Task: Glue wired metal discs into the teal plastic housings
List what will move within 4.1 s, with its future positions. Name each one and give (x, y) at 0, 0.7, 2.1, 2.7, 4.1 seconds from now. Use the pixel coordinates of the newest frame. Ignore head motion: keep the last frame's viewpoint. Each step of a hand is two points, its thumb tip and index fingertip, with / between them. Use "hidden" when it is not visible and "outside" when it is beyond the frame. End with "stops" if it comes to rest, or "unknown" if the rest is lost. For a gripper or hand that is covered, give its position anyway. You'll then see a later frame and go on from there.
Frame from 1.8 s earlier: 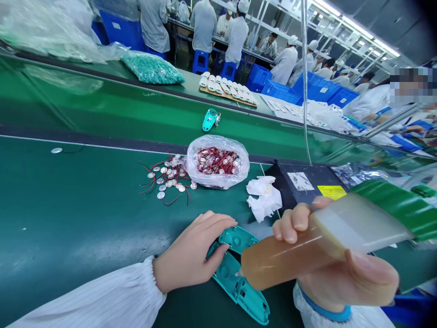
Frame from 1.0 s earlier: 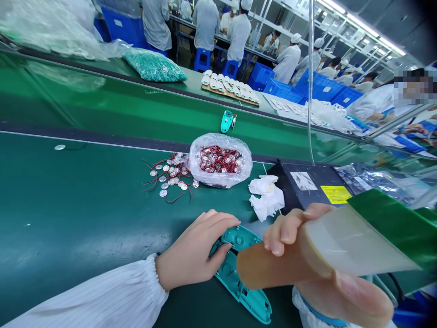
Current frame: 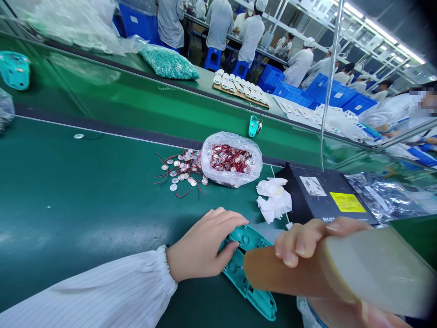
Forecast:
large amber glue syringe with green cap: (345, 269) (341, 279) (350, 244) (355, 247) outside
teal plastic housing: (248, 285) (247, 286) (248, 283) (249, 284) (238, 272)
right hand: (410, 326)/(320, 247) (387, 286)/(357, 250) (374, 271)/(334, 213) (377, 273)/(338, 214) outside/(434, 191)

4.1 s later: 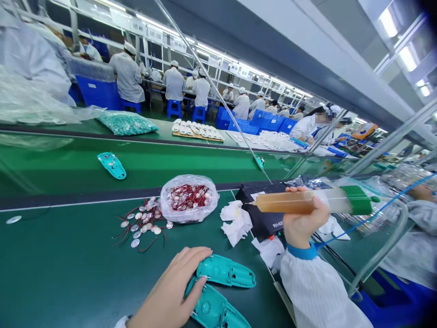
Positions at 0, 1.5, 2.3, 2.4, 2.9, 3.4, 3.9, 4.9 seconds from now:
large amber glue syringe with green cap: (313, 201) hidden (266, 192) stops
metal disc with red and black wires: hidden hidden hidden (195, 267) (216, 250) (218, 273) stops
left hand: (205, 277)/(215, 254) (160, 237)/(168, 233) (183, 262)/(187, 272) (189, 269)/(191, 283) (192, 264)/(199, 263) (202, 272)/(212, 261) stops

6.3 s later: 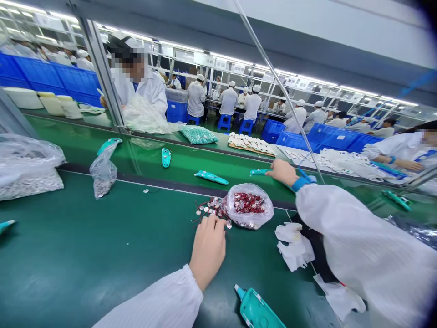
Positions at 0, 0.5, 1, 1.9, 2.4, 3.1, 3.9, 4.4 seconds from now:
teal plastic housing: (262, 172) (289, 178) (366, 196) stops
teal plastic housing: (259, 312) (259, 312) (257, 307) (257, 303) stops
metal disc with red and black wires: hidden hidden hidden (256, 264) (252, 257) (254, 257) (264, 269) (260, 266)
left hand: (219, 233)/(227, 229) (219, 238)/(220, 234) (216, 233)/(222, 241) (259, 269)/(261, 258) (261, 259)/(254, 259) (255, 258)/(255, 260) (252, 263)/(262, 272) (250, 265)/(261, 274)
right hand: (266, 170)/(270, 168) (248, 167)/(251, 165) (269, 316)/(264, 310) (264, 255)/(262, 263) (270, 253)/(269, 262) (273, 266)/(264, 256) (269, 269)/(259, 266) (262, 266)/(260, 271)

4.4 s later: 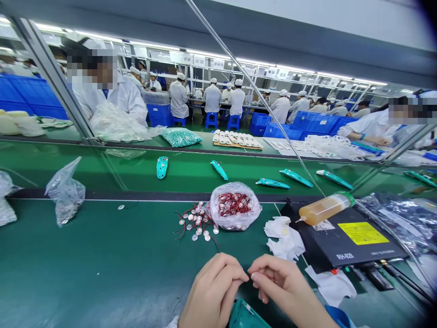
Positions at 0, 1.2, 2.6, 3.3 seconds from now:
teal plastic housing: (247, 318) (265, 305) stops
metal disc with red and black wires: (247, 276) (262, 302) stops
left hand: (235, 278)/(248, 286) (249, 324)/(257, 289) (250, 312)/(258, 293) (250, 317)/(255, 291)
right hand: (249, 276)/(248, 280) (276, 301)/(269, 308) (274, 297)/(266, 304) (274, 311)/(262, 311)

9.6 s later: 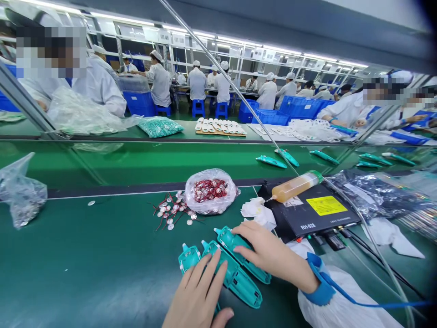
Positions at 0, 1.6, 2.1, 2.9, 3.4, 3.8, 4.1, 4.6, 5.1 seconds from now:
large amber glue syringe with green cap: (296, 186) (298, 185) (325, 189) (330, 194) (358, 224) (297, 225) (286, 225) (267, 219) (264, 216)
teal plastic housing: (242, 253) (247, 259) stops
teal plastic housing: (233, 274) (244, 290) stops
teal plastic housing: (194, 271) (212, 327) stops
left hand: (229, 304)/(230, 264) (224, 267)/(232, 258) (221, 266)/(230, 265) (222, 264)/(230, 263) (223, 266)/(230, 268) (223, 265)/(230, 268) (224, 266)/(230, 266) (223, 266)/(232, 267) (220, 269)/(231, 271)
right hand: (237, 246)/(230, 234) (301, 171)/(298, 174) (322, 183)/(323, 186) (311, 198)/(327, 200) (374, 215)/(367, 197) (294, 223)/(293, 208) (282, 225)/(283, 210) (248, 227)/(252, 210) (249, 220)/(254, 205)

